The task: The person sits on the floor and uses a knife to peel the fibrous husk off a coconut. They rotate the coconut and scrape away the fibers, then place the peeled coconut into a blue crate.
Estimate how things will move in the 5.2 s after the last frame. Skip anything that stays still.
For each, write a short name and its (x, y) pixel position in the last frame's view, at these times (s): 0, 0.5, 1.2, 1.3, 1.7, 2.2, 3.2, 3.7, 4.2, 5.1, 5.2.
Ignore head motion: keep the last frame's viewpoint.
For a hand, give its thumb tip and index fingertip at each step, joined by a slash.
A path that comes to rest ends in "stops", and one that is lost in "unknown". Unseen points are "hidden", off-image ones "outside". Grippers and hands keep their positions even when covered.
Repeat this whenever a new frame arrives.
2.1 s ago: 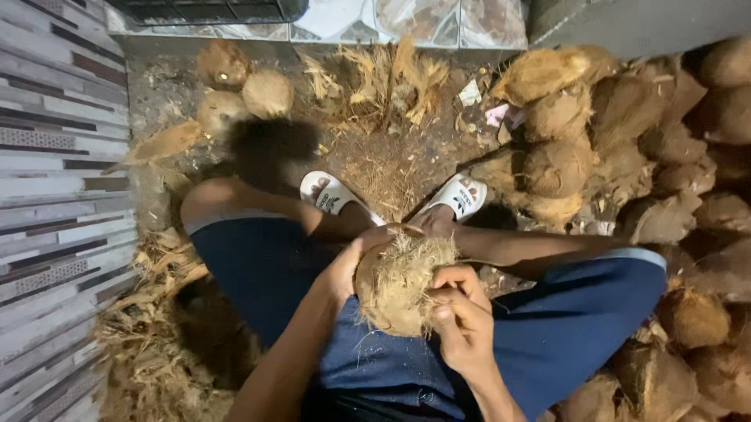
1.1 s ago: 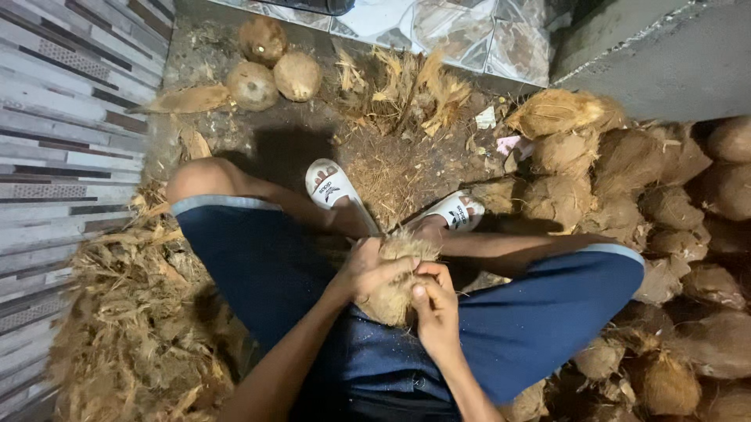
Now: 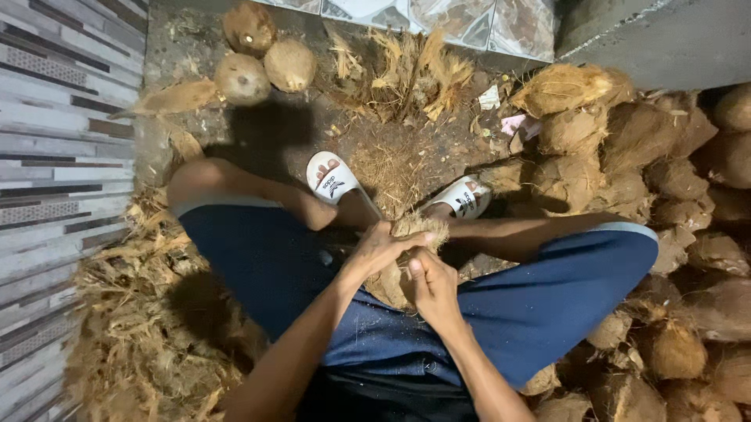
left hand: (436, 242)/(406, 254) (426, 236)/(398, 237) (435, 263)/(409, 255) (446, 236)/(414, 242) (443, 243)/(419, 243) (437, 244)/(415, 252) (452, 244)/(424, 242) (445, 247)/(429, 251) (453, 244)/(426, 244) (434, 233)/(409, 247) (429, 234)/(408, 248)
right hand: (416, 267)/(414, 285) (403, 258)/(431, 256) (422, 264)/(434, 283) (427, 265)/(436, 281) (430, 272)/(432, 302) (425, 270)/(439, 288) (419, 264)/(429, 279) (426, 264)/(425, 288) (428, 269)/(432, 301) (420, 254)/(423, 274) (419, 255)/(415, 270)

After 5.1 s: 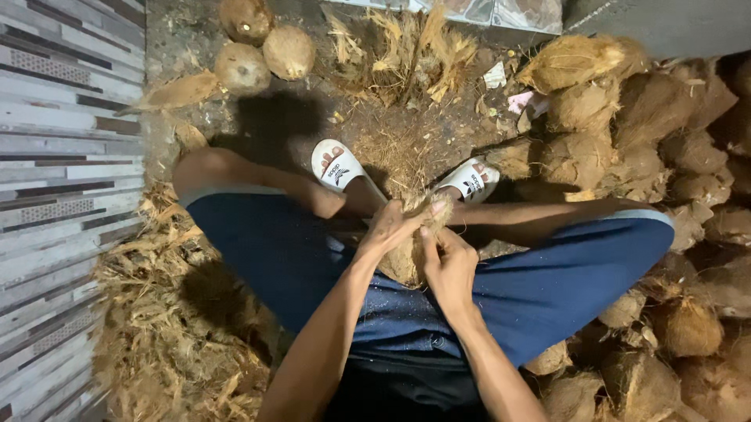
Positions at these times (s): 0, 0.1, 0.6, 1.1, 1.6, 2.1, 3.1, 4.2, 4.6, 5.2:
left hand: (437, 217)/(414, 232) (433, 218)/(413, 233) (443, 222)/(409, 208) (454, 223)/(433, 225) (437, 208)/(410, 208) (450, 226)/(419, 211) (437, 206)/(429, 229) (442, 216)/(414, 208) (449, 227)/(436, 232) (434, 202)/(429, 216)
right hand: (423, 238)/(427, 258) (422, 239)/(419, 254) (423, 248)/(423, 261) (426, 262)/(441, 288) (431, 245)/(446, 255) (433, 246)/(439, 274) (454, 251)/(457, 231) (430, 243)/(437, 270) (432, 257)/(444, 286) (418, 266)/(435, 221)

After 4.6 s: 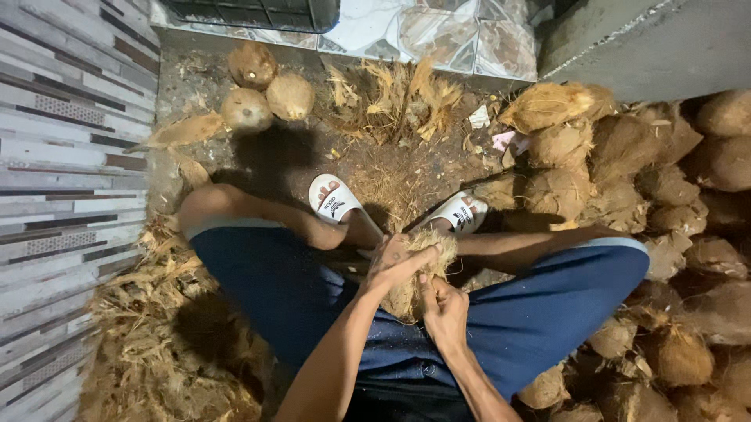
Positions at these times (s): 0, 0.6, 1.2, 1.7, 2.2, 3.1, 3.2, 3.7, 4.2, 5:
left hand: (441, 255)/(429, 260) (426, 232)/(422, 244) (436, 245)/(403, 220) (433, 240)/(413, 248) (403, 206)/(399, 238) (421, 244)/(406, 260) (434, 240)/(409, 245) (448, 248)/(418, 250) (450, 247)/(423, 260) (451, 244)/(420, 261)
right hand: (426, 284)/(438, 312) (412, 292)/(427, 249) (425, 265)/(424, 279) (429, 251)/(411, 274) (422, 258)/(417, 236) (411, 250)/(428, 267) (417, 256)/(425, 271) (431, 277)/(431, 297) (435, 274)/(441, 303) (435, 280)/(442, 289)

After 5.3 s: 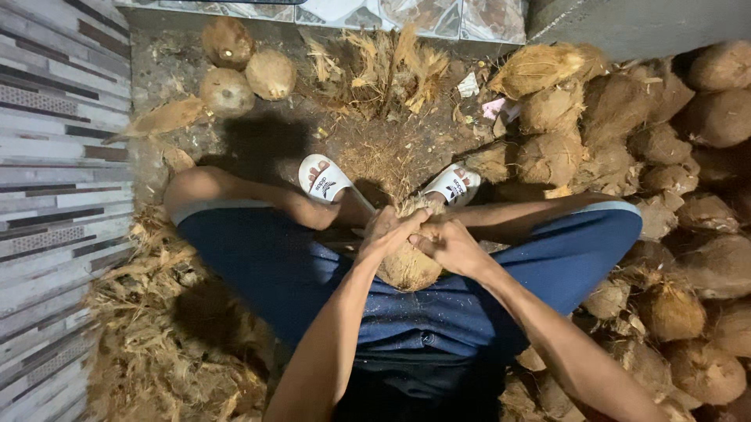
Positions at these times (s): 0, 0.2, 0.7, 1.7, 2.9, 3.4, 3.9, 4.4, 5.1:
left hand: (435, 215)/(409, 235) (433, 218)/(407, 234) (433, 211)/(409, 228) (418, 207)/(398, 225) (408, 195)/(403, 217) (390, 186)/(388, 203) (401, 192)/(404, 216) (419, 214)/(407, 231) (432, 229)/(421, 248)
right hand: (414, 247)/(427, 263) (408, 240)/(427, 257) (405, 257)/(426, 253) (421, 252)/(418, 221) (396, 251)/(433, 254) (395, 230)/(420, 243) (417, 237)/(415, 218) (419, 248)/(428, 250) (420, 256)/(427, 285)

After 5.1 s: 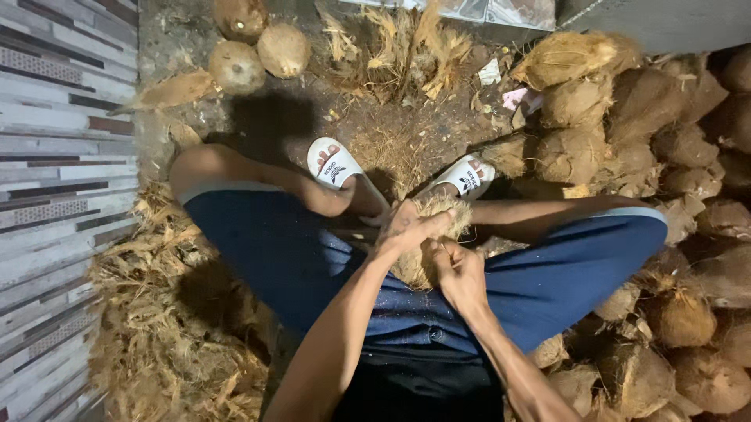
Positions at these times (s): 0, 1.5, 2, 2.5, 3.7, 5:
partly husked coconut: (420, 244) (421, 246) (419, 244) (419, 240) (420, 232) (413, 194)
tuft of husk fibers: hidden hidden hidden hidden (449, 248) (422, 63)
left hand: (448, 222)/(434, 240) (438, 235)/(410, 211) (438, 231)/(420, 229) (432, 239)/(419, 225) (440, 208)/(426, 212) (446, 178)/(441, 188)
right hand: (434, 249)/(439, 279) (452, 235)/(454, 233) (434, 241)/(441, 256) (436, 229)/(437, 253) (456, 257)/(460, 282) (428, 70)/(429, 67)

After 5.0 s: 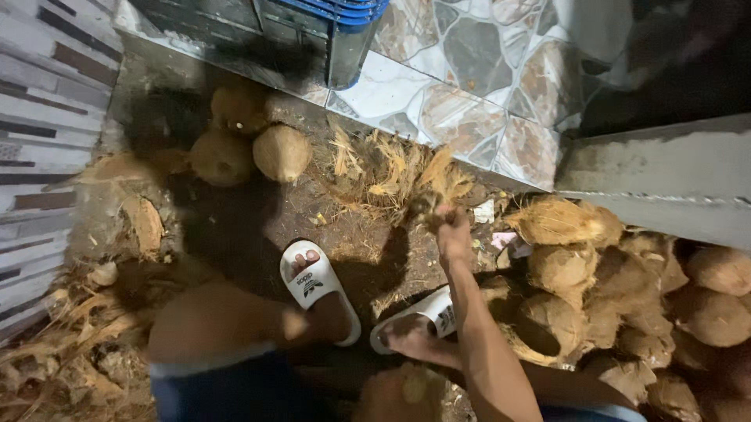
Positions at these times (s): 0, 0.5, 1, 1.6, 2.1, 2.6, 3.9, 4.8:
partly husked coconut: (402, 396) hidden hidden outside outside outside outside outside
tuft of husk fibers: (427, 211) (412, 184) (426, 178) hidden hidden hidden hidden hidden
right hand: (431, 219)/(433, 217) (421, 170)/(432, 151) (422, 194)/(449, 170) (449, 421)/(445, 412) outside outside outside outside

